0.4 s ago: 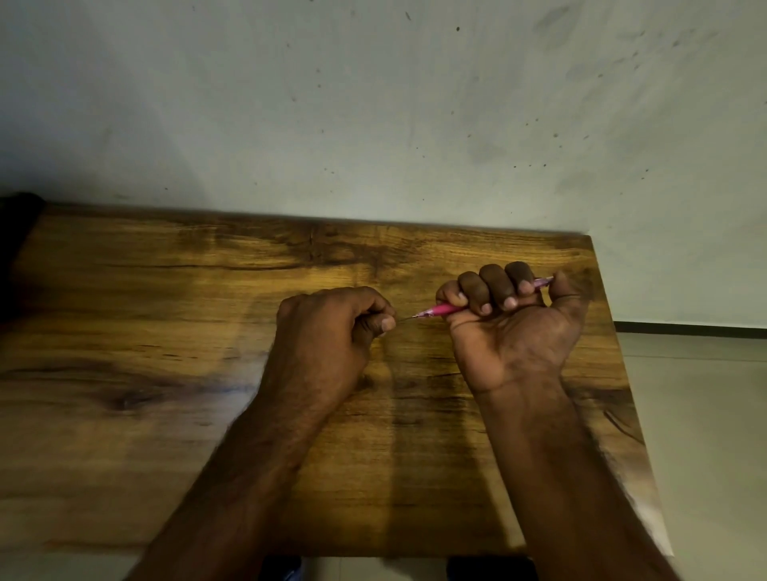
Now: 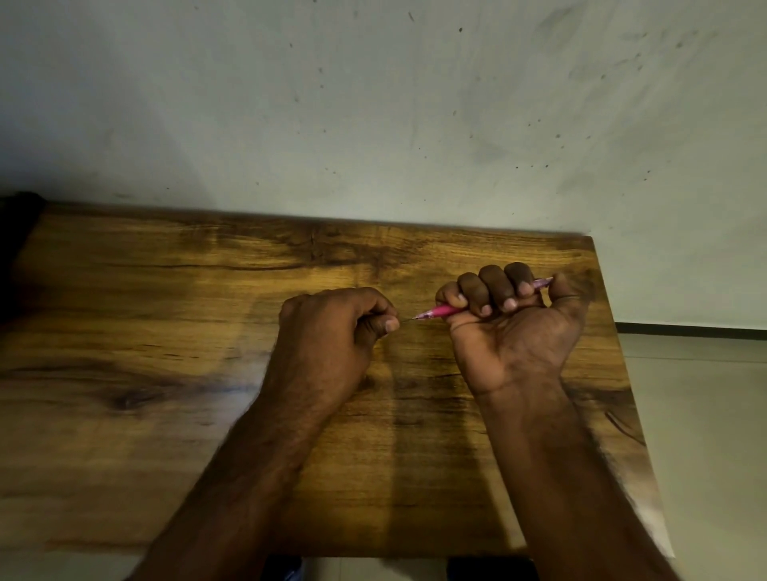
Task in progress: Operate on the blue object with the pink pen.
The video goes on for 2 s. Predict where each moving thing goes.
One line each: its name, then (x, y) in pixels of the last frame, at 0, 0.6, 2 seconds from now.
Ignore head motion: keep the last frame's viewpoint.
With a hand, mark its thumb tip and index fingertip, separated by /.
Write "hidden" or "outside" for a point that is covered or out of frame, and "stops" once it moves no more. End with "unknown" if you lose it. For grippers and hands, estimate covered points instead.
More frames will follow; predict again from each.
pink pen: (483, 298) (479, 300) (409, 333)
left hand: (397, 313)/(400, 310) (401, 314)/(403, 313) (362, 314)/(347, 302)
right hand: (552, 269)/(523, 291) (547, 270)/(517, 292) (387, 307)/(403, 301)

